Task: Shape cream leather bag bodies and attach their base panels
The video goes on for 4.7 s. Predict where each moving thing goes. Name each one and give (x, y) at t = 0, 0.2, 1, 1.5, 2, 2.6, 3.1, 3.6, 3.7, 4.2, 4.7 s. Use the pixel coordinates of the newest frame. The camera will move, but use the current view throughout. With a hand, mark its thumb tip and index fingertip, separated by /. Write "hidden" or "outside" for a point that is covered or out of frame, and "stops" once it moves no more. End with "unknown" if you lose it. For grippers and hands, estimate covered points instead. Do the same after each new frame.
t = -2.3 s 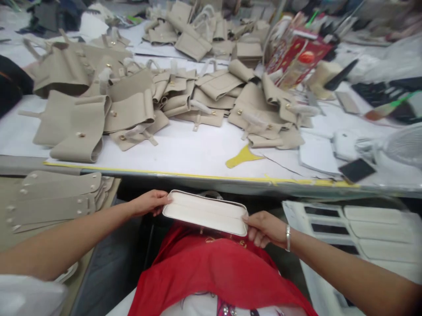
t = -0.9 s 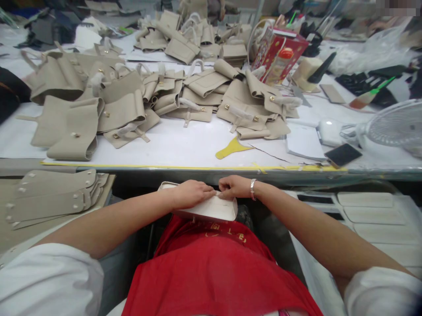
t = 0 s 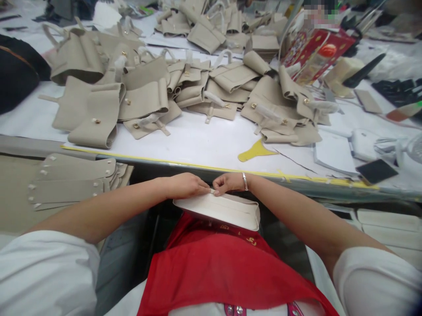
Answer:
left hand: (200, 194)/(212, 196) (188, 190)/(198, 194) (182, 195)/(196, 189) (232, 230)/(231, 226) (229, 228)/(230, 226) (230, 221)/(227, 219) (228, 220)/(225, 220) (218, 214)/(217, 208) (212, 211)/(211, 208) (201, 208)/(201, 209) (181, 200)/(179, 202)
right hand: (215, 195)/(221, 190) (206, 193)/(212, 187) (217, 198)/(223, 189) (257, 238)/(256, 231) (254, 234)/(252, 234) (251, 227)/(260, 228) (238, 223)/(234, 232) (229, 217)/(221, 223) (227, 216)/(219, 222) (210, 211)/(200, 218) (190, 203)/(181, 212)

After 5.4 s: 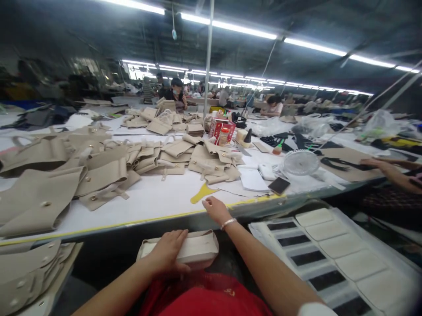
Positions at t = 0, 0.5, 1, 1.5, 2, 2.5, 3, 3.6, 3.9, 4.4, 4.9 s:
yellow plastic scraper: (203, 192) (208, 196) (217, 202) (228, 208) (220, 235) (220, 237) (219, 239) (198, 234) (202, 216) (242, 258) (233, 261)
left hand: (184, 271)/(187, 233) (200, 267)/(197, 232) (214, 269)/(209, 234) (210, 218)/(213, 228) (207, 211)/(210, 226) (209, 224)/(206, 232) (205, 228)/(198, 239) (187, 238)/(183, 240) (182, 258)/(177, 232) (212, 264)/(206, 233) (208, 254)/(210, 227)
right hand: (202, 203)/(204, 204) (210, 207)/(210, 196) unknown

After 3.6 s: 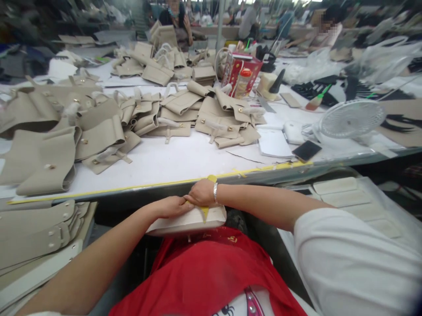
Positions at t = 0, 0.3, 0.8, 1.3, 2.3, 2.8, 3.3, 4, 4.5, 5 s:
yellow plastic scraper: (206, 200) (213, 186) (258, 232) (246, 234) (230, 232) (257, 215) (220, 189) (158, 200) (151, 199) (157, 201)
left hand: (194, 207)/(191, 207) (189, 226)/(183, 200) (221, 232)/(215, 201) (216, 222)/(220, 197) (233, 207)/(229, 191) (203, 195)/(202, 187) (131, 212)/(141, 206) (123, 207)/(153, 200) (134, 212)/(149, 208) (139, 215)/(153, 216)
right hand: (183, 200)/(194, 200) (196, 183)/(204, 182) (250, 232)/(246, 230) (232, 228)/(230, 224) (224, 221)/(226, 226) (241, 216)/(239, 211) (210, 187)/(210, 188) (142, 198)/(158, 194) (129, 209)/(144, 202) (135, 209)/(148, 204)

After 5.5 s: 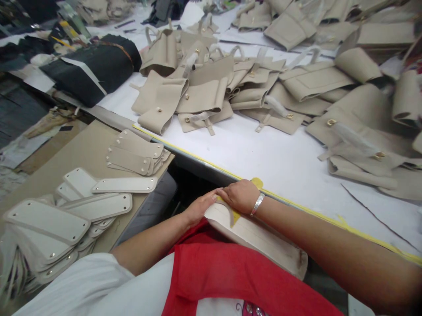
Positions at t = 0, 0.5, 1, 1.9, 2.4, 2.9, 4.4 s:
cream leather bag body: (256, 237) (244, 241) (248, 240) (257, 235) (247, 232) (257, 240) (247, 239)
yellow plastic scraper: (236, 206) (251, 231) (199, 257) (198, 231) (203, 232) (201, 241) (323, 199)
left hand: (218, 196)/(224, 190) (198, 198)/(210, 198) (200, 187)/(221, 197) (215, 189)/(225, 196) (233, 209)/(235, 199) (236, 200)/(238, 187) (213, 234)/(229, 201)
right hand: (217, 193)/(224, 196) (250, 214)/(254, 222) (206, 243)/(205, 252) (200, 224)/(196, 225) (195, 225)/(189, 231) (205, 228)/(202, 244) (276, 285)/(285, 239)

